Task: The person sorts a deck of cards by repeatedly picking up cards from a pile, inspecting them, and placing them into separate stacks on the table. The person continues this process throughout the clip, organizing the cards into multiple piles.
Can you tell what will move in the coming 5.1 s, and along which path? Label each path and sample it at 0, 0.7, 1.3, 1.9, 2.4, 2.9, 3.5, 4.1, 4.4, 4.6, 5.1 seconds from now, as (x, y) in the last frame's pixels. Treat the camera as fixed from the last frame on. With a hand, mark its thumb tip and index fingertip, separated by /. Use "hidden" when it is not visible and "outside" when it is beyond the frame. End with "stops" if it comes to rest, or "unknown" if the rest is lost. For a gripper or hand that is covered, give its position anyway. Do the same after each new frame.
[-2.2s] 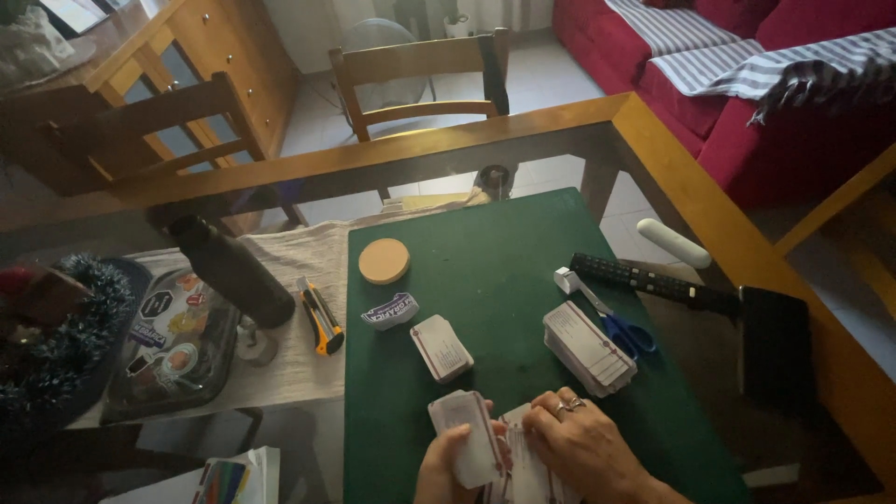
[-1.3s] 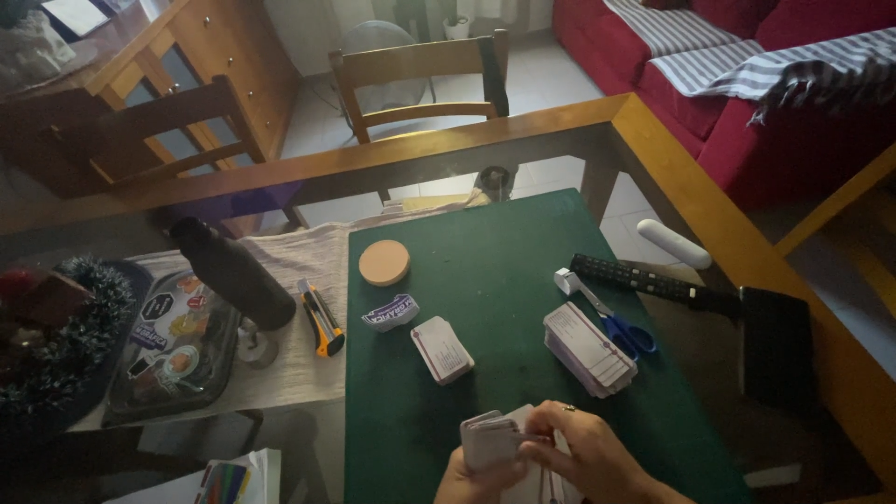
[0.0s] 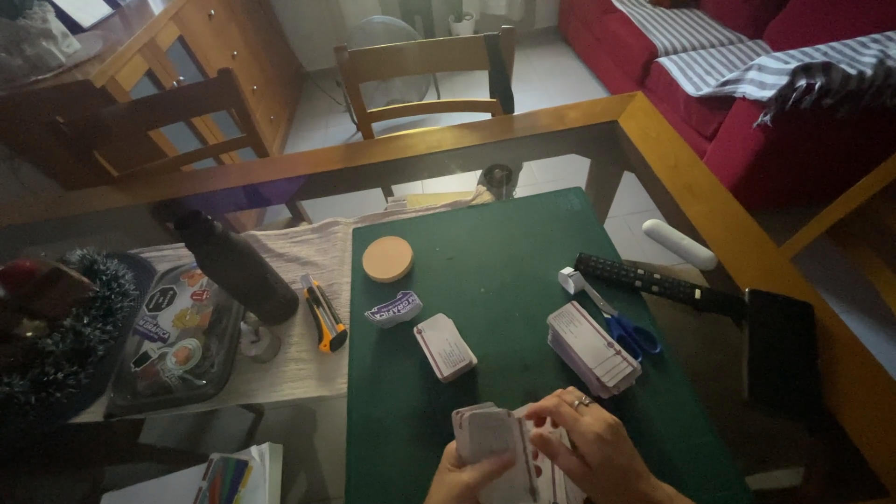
handful of white printed cards: (489, 445) (495, 441) (471, 440) (489, 441) (480, 435) (474, 443) (490, 441) (458, 438) (471, 441) (481, 445) (482, 438)
left hand: (514, 447)/(519, 427) (522, 449)/(528, 433) (486, 430)/(495, 412) (523, 444)/(526, 434) (508, 437)/(510, 432) (485, 432)/(500, 411) (515, 450)/(519, 430) (471, 410)/(482, 406) (483, 427)/(493, 410) (498, 437)/(502, 425) (511, 438)/(517, 429)
right hand: (533, 430)/(528, 421) (529, 454)/(528, 444) (528, 445)/(527, 422) (525, 455)/(538, 455) (530, 447)/(519, 437) (524, 446)/(519, 421) (523, 450)/(527, 434) (535, 438)/(537, 451) (532, 443)/(536, 437) (532, 432)/(528, 418) (531, 438)/(539, 453)

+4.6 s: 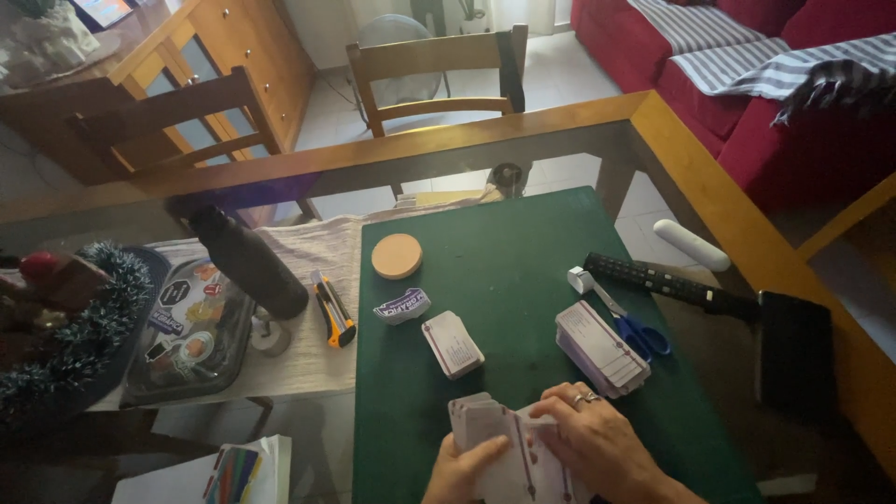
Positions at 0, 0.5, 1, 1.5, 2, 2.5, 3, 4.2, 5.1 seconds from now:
left hand: (505, 435)/(508, 423) (517, 435)/(524, 427) (495, 430)/(507, 415) (534, 451)/(540, 435) (481, 416)/(495, 402) (512, 432)/(517, 424) (535, 454)/(540, 440) (496, 424)/(505, 415) (506, 427)/(512, 428)
right hand: (539, 430)/(535, 416) (538, 437)/(545, 452) (532, 436)/(539, 417) (532, 453)/(546, 450) (535, 436)/(547, 433) (536, 424)/(534, 417) (528, 458)/(542, 450) (536, 440)/(546, 428) (548, 424)/(537, 431)

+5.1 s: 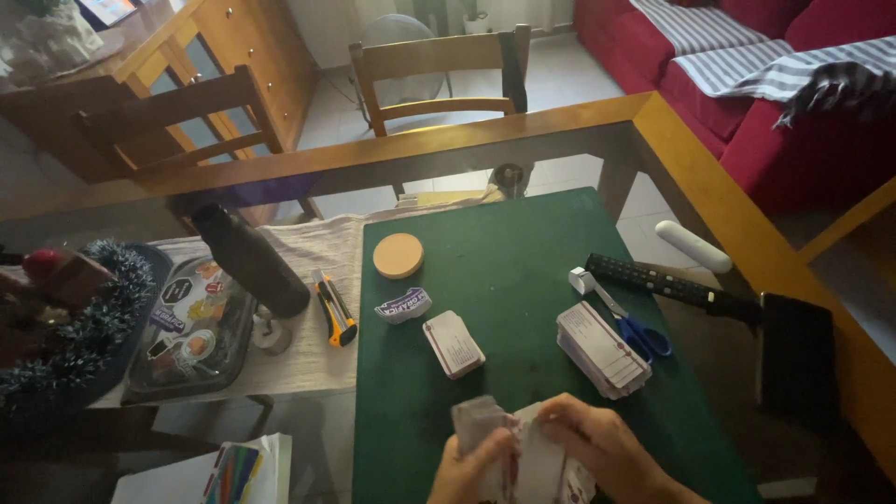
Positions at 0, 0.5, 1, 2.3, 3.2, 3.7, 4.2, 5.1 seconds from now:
left hand: (508, 428)/(514, 430) (498, 422)/(513, 417) (522, 444)/(527, 432) (505, 431)/(513, 422) (470, 408)/(489, 402) (504, 426)/(513, 417) (533, 453)/(537, 439) (509, 428)/(518, 420)
right hand: (550, 425)/(539, 433) (544, 428)/(539, 419) (545, 424)/(541, 421) (536, 430)/(535, 422) (540, 439)/(549, 443) (533, 429)/(544, 424) (531, 457)/(543, 456) (532, 438)/(542, 427)

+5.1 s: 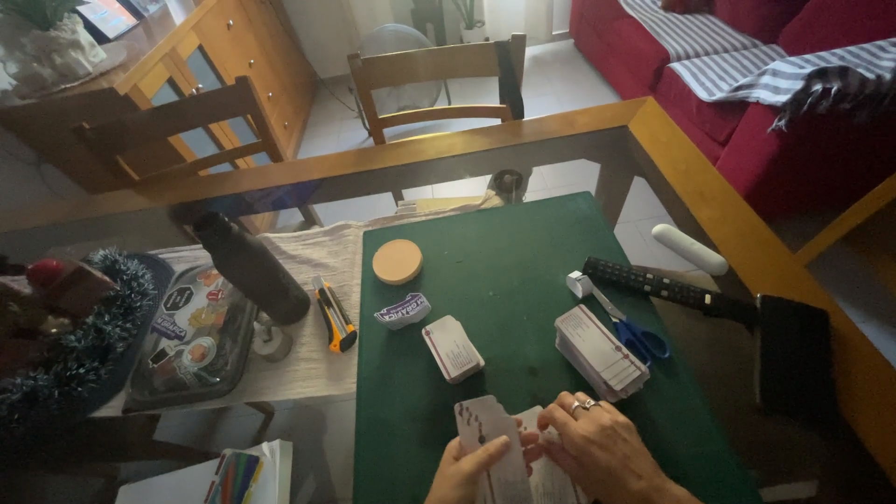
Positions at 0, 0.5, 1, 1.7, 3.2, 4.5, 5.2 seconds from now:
handful of white printed cards: (491, 444) (498, 446) (491, 439) (473, 442) (492, 443) (463, 439) (485, 440)
left hand: (508, 430)/(518, 422) (532, 452)/(537, 450) (526, 446)/(530, 436) (484, 420)/(497, 415) (514, 441)/(524, 433) (472, 410)/(467, 409) (521, 439)/(528, 431)
right hand: (532, 440)/(542, 429) (529, 455)/(545, 453) (540, 439)/(544, 447) (538, 440)/(538, 431) (531, 458)/(538, 442) (542, 448)/(541, 450) (531, 456)/(536, 452)

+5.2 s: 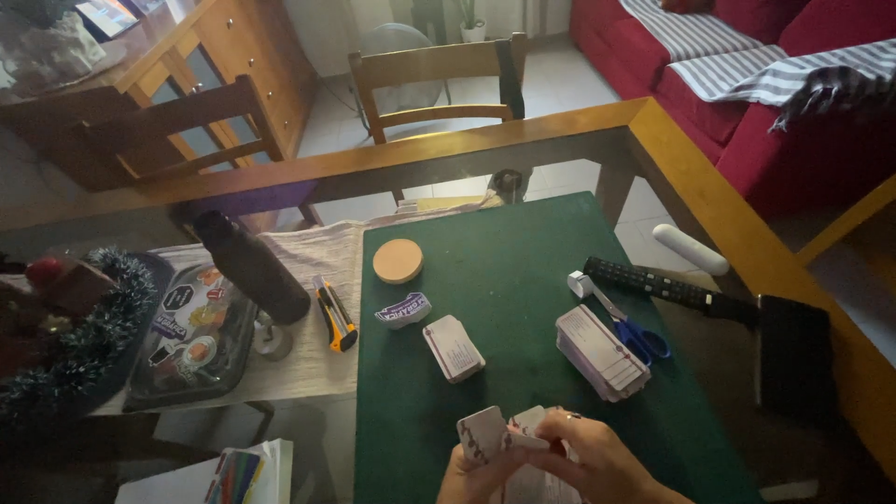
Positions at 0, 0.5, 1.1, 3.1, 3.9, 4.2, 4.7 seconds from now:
handful of white printed cards: (486, 440) (477, 438) (462, 439) (515, 451) (509, 450) (501, 447) (485, 445)
left hand: (523, 439)/(529, 431) (513, 434)/(514, 432) (481, 410)/(488, 411) (518, 456)/(542, 449) (523, 451)/(530, 438) (520, 450)/(531, 442) (485, 425)/(506, 413)
right hand: (532, 456)/(537, 452) (550, 427)/(535, 425) (546, 434)/(555, 436) outside/(503, 434) (543, 447)/(534, 404) (541, 441)/(542, 447) (542, 432)/(543, 422)

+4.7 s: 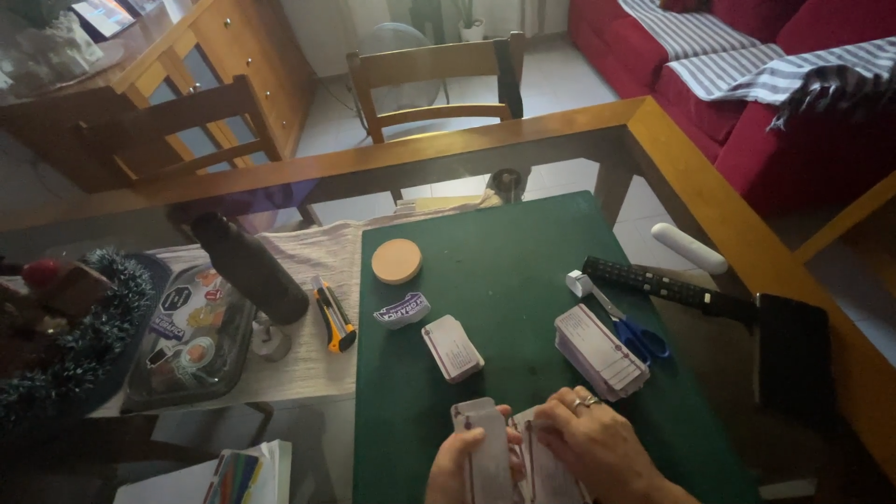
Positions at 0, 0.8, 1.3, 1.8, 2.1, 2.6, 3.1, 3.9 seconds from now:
left hand: (483, 425)/(504, 413) (520, 446)/(523, 430) (484, 415)/(495, 412) (492, 425)/(501, 411) (505, 435)/(511, 421) (526, 452)/(532, 433) (512, 437)/(514, 427) (484, 419)/(498, 413)
right hand: (540, 431)/(541, 421) (533, 445)/(538, 443) (549, 418)/(537, 426) (542, 437)/(531, 420) (540, 437)/(534, 411) (530, 451)/(538, 449) (549, 418)/(540, 425) (547, 428)/(533, 410)

